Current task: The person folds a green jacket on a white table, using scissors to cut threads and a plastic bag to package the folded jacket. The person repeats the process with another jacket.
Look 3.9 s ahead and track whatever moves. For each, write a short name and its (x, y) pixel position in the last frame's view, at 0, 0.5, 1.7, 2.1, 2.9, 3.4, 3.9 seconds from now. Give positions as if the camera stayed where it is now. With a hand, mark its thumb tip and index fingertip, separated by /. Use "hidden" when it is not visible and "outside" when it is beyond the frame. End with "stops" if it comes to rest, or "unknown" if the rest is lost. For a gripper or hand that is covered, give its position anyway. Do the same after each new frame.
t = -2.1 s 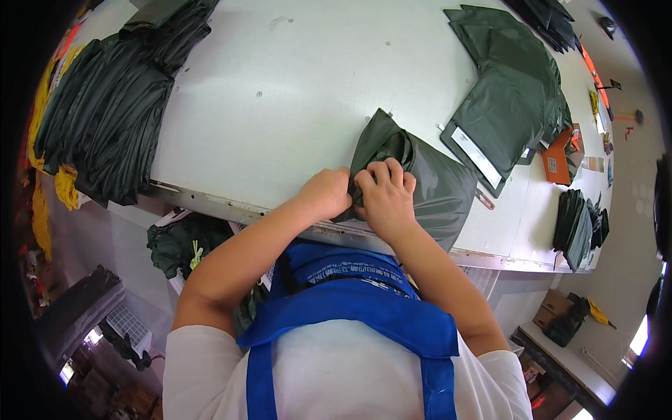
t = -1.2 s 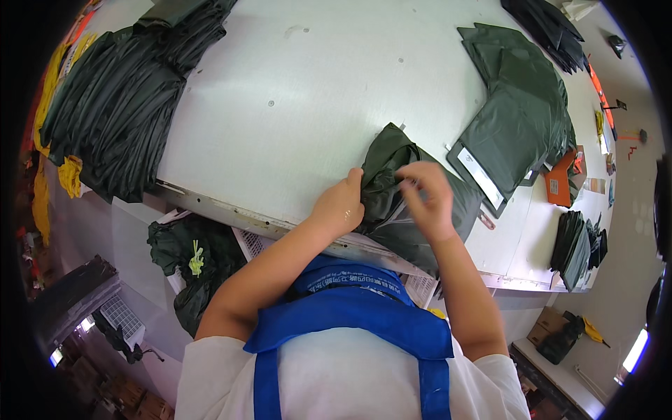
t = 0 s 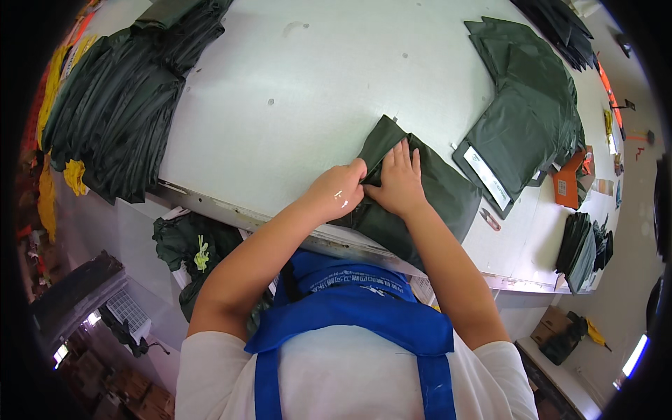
left hand: (358, 187)/(357, 177) (359, 184)/(356, 174) (388, 179)/(389, 168) (400, 179)/(394, 171) (399, 176)/(396, 170) (398, 173)/(395, 167) (398, 171)/(395, 166)
right hand: (364, 188)/(393, 147) (387, 197)/(390, 174) (369, 200)/(376, 174) (394, 197)/(396, 166) (364, 235)/(363, 232) (368, 233)/(370, 225) (363, 233)/(362, 225)

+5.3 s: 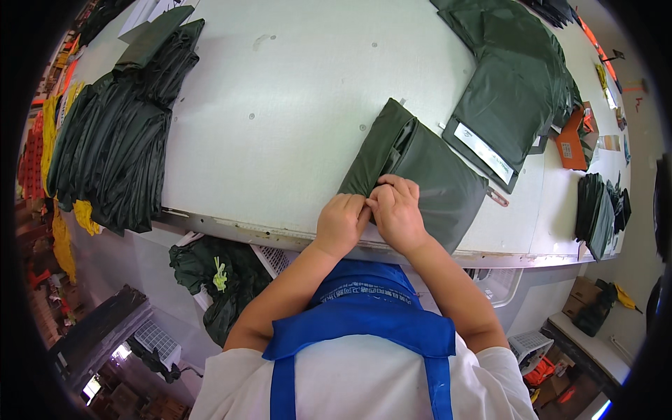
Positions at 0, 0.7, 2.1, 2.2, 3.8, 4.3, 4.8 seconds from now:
green pouch with folded jacket: (420, 176) (409, 186) hidden hidden hidden hidden hidden
green hooded rain jacket: hidden hidden hidden hidden (247, 370) (73, 352) (311, 33)
left hand: (369, 208)/(363, 207) (363, 196)/(348, 180) (475, 329)/(481, 318) (476, 332)/(482, 322) (255, 413)/(255, 411) unknown
right hand: (371, 201)/(376, 196) (416, 138)/(427, 130) (529, 291)/(527, 292) (534, 293)/(533, 290) (239, 331)/(241, 329) (273, 372)/(261, 343) (364, 148)/(353, 139)

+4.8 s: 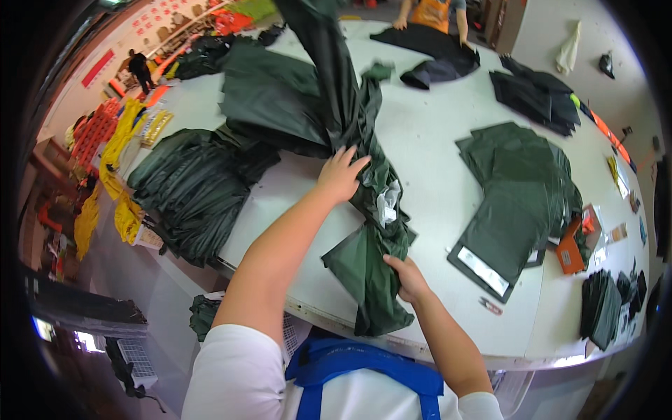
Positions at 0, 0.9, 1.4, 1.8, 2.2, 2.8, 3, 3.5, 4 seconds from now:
green hooded rain jacket: (362, 173) (367, 194) (335, 186) (369, 172) (423, 183) (425, 195) (430, 193) (431, 160) (362, 146)
left hand: (350, 180)/(363, 157) (352, 297)/(366, 297) (263, 274)/(282, 272) (278, 252)/(297, 251) (283, 231)/(302, 232) (278, 242)/(296, 243) (283, 235)/(302, 237) (300, 220)/(317, 224) (334, 223)/(354, 221)
right hand: (383, 258)/(377, 252) (393, 283)/(398, 273) (377, 148)/(376, 165) (425, 149)/(418, 150) (507, 169)/(499, 159) (493, 171)/(494, 177) (476, 171)/(480, 180) (513, 94)/(515, 90) (369, 224)/(367, 211)

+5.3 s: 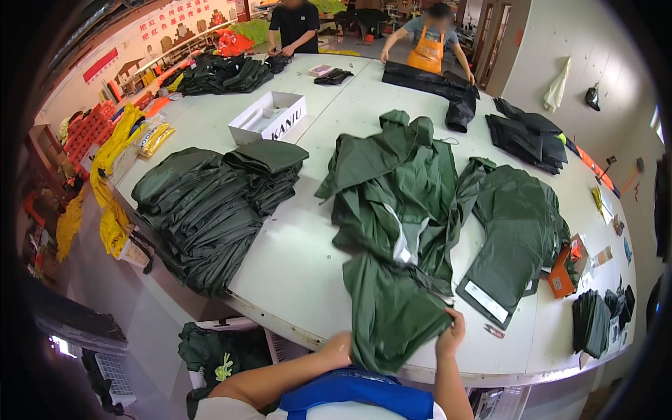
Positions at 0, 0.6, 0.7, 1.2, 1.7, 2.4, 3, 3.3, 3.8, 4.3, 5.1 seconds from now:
green hooded rain jacket: (397, 220) (401, 234) (398, 246) (402, 248) (404, 250) (401, 252) (404, 251) (405, 250) (407, 248) (404, 247) (401, 229)
left hand: (369, 351)/(368, 338) (337, 324)/(336, 323) (339, 328)/(333, 324) (343, 303)/(331, 303) (331, 307)/(326, 299) (344, 323)/(341, 301) (398, 351)/(406, 339) (397, 351)/(414, 330) (390, 318)/(405, 307) (386, 346)/(401, 329) (385, 350)/(395, 342)
right hand: (447, 326)/(445, 311) (473, 334)/(473, 337) (474, 323)/(473, 315) (380, 361)/(381, 349) (373, 380)/(375, 381) unknown

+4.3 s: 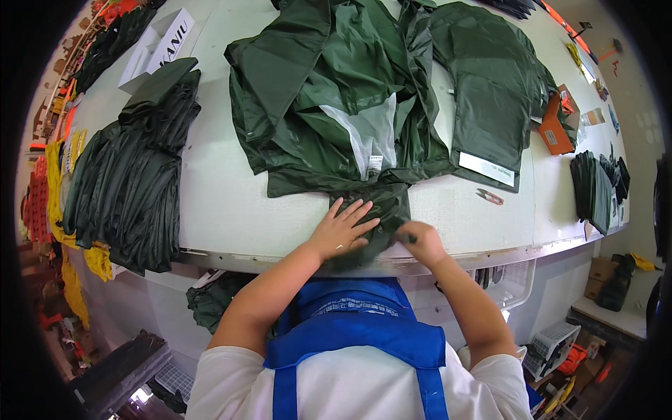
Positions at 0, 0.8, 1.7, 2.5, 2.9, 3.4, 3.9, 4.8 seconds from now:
green hooded rain jacket: (344, 113) (333, 93) (327, 88) (327, 86) (325, 80) (322, 103) (324, 115) (330, 123)
left hand: (364, 242)/(374, 217) (364, 248)/(372, 235) (370, 206)/(365, 204) (368, 194)/(361, 182) (349, 185)/(354, 174) (332, 206)/(329, 195) (382, 214)/(385, 205) (388, 225)/(384, 223)
right hand: (398, 244)/(397, 232) (393, 218)/(408, 200) (384, 217)/(381, 205) (386, 196)/(390, 188) (389, 191)/(388, 175) (381, 205)/(379, 193) (388, 204)/(385, 193) (401, 227)/(405, 224)

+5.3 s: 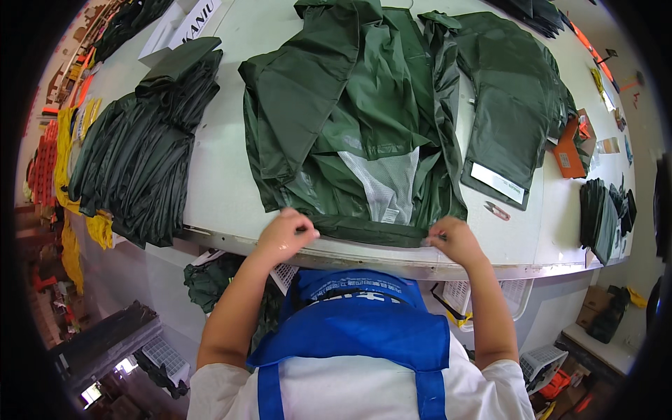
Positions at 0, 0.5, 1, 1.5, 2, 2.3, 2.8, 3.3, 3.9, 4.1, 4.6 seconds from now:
green hooded rain jacket: (355, 131) (350, 141) (365, 137) (365, 121) (364, 127) (366, 125) (362, 134) (343, 130) (341, 138) (344, 155) (343, 150)
small red thread snips: (497, 211) (497, 211) (497, 211) (497, 211) (497, 211) (497, 211) (497, 211) (497, 215) (415, 181) (416, 190) (395, 197)
left hand: (311, 232)/(305, 223) (258, 137)/(258, 141) (293, 177)/(287, 162) (398, 153)/(374, 118) (390, 191)/(396, 166) (403, 191)/(401, 171) (385, 192)/(386, 187) (384, 191)/(385, 189) (373, 215)/(373, 200) (364, 213)/(365, 205) (365, 202)/(365, 193)
right hand: (434, 238)/(437, 232) (461, 187)/(467, 173) (448, 146)/(462, 135) (397, 224)/(400, 218) (431, 147)/(423, 142) (438, 164)/(427, 149) (449, 188)/(439, 184) (501, 221)/(502, 217) (420, 189)/(404, 183) (418, 198)/(412, 184) (400, 206)/(404, 189)

